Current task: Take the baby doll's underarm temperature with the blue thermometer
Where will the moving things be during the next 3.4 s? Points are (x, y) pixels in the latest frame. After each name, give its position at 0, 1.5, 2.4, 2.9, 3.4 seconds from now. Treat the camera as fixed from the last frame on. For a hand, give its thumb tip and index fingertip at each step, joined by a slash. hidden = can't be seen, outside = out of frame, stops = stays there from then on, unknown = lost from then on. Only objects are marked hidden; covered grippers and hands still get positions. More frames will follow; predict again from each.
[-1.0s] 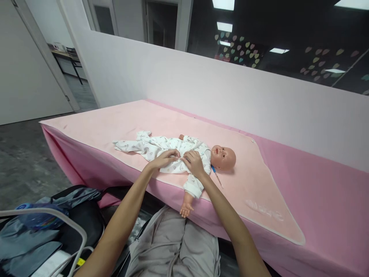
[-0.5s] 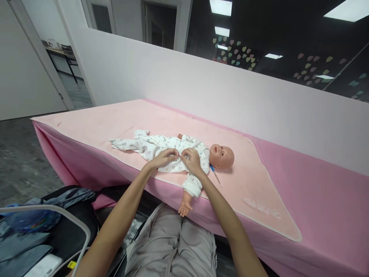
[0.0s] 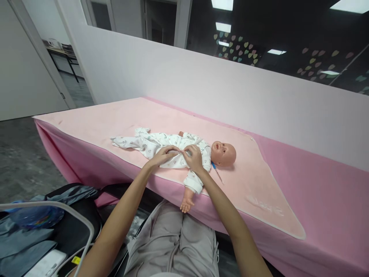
blue and white thermometer: (217, 172) (221, 172) (207, 125) (206, 129) (203, 131)
left hand: (179, 152)/(181, 152) (201, 132)/(212, 133) (193, 129)/(196, 131) (195, 128)/(199, 133) (197, 130)/(199, 131)
right hand: (182, 150)/(183, 152) (233, 177)/(229, 179) (219, 119)/(221, 120) (219, 122)/(220, 123) (208, 123)/(216, 131)

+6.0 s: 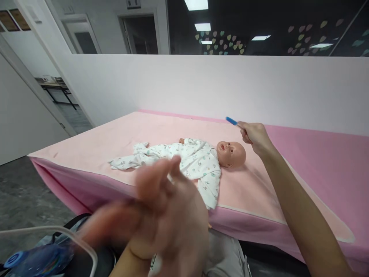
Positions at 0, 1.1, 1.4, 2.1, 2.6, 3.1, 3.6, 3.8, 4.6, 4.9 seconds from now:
left hand: (178, 181)/(174, 145) (204, 154)/(207, 154) (205, 150)/(207, 151) (205, 151)/(206, 151) (206, 150)/(208, 149) (206, 149)/(207, 150) (205, 149)/(205, 149) (204, 148)/(205, 149) (194, 158)/(195, 160) (194, 161)/(195, 159)
right hand: (240, 125)/(246, 135) (208, 145)/(207, 150) (205, 149)/(200, 148) (206, 154)/(203, 151) (207, 153)/(202, 149) (207, 150)/(203, 148) (208, 155)/(202, 149) (208, 154)/(202, 149) (208, 156)/(201, 155) (203, 155)/(199, 152)

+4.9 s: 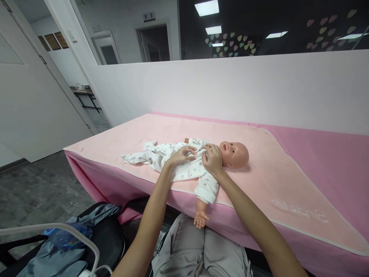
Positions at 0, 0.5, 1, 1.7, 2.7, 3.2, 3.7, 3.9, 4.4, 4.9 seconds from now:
left hand: (196, 158)/(197, 157) (196, 153)/(198, 153) (197, 158)/(198, 153) (196, 155)/(197, 154) (196, 158)/(197, 153) (197, 156)/(197, 154) (192, 154)/(194, 154) (184, 157)/(187, 158) (180, 157)/(183, 157) (182, 161)/(184, 157)

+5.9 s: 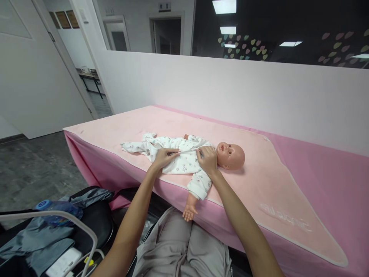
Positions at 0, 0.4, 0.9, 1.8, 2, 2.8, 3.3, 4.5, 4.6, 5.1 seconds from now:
left hand: (179, 154)/(181, 152) (181, 154)/(181, 153) (180, 153)/(181, 150) (207, 148)/(208, 145) (204, 142)/(203, 139) (198, 134)/(199, 136) (198, 138)/(195, 140) (199, 138)/(193, 144) stops
right hand: (198, 150)/(198, 153) (198, 150)/(199, 153) (200, 151)/(198, 151) (223, 184)/(223, 189) (235, 183)/(232, 187) (202, 144)/(200, 145) (205, 151)/(203, 151) (246, 144)/(229, 148) (246, 144)/(229, 147) (243, 145)/(228, 147)

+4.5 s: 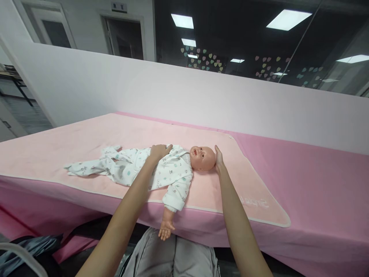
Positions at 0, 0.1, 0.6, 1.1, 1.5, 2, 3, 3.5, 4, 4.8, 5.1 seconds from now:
left hand: (172, 146)/(166, 153) (172, 146)/(166, 153) (172, 146)/(166, 153) (172, 146)/(166, 152) (172, 146)/(166, 153) (172, 146)/(166, 152) (172, 146)/(167, 152) (180, 159)/(182, 157) (174, 144)/(174, 147) (171, 144)/(173, 144) (178, 151)/(180, 153)
right hand: (215, 145)/(201, 151) (215, 146)/(201, 151) (212, 146)/(200, 151) (212, 147)/(200, 151) (212, 148)/(200, 151) (212, 147)/(201, 150) (211, 144)/(207, 145) (218, 143)/(214, 144) (176, 151)/(174, 152) (179, 147)/(177, 148) (196, 138)/(195, 140)

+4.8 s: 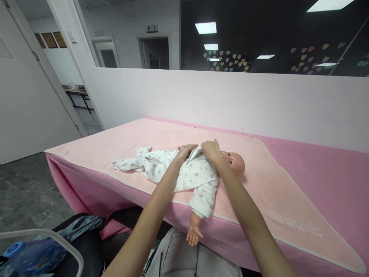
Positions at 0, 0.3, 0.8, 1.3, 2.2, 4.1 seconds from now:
blue and white thermometer: hidden (215, 149) (206, 141) (205, 140) (208, 141) (219, 189)
left hand: (197, 146)/(199, 146) (204, 154)/(206, 156) (194, 143)/(195, 143) (191, 141)/(192, 144) (196, 142)/(198, 147) (205, 154)/(206, 156)
right hand: (204, 150)/(202, 151) (225, 141)/(224, 143) (221, 139)/(218, 138) (218, 137)/(219, 141) (224, 136)/(224, 141) unknown

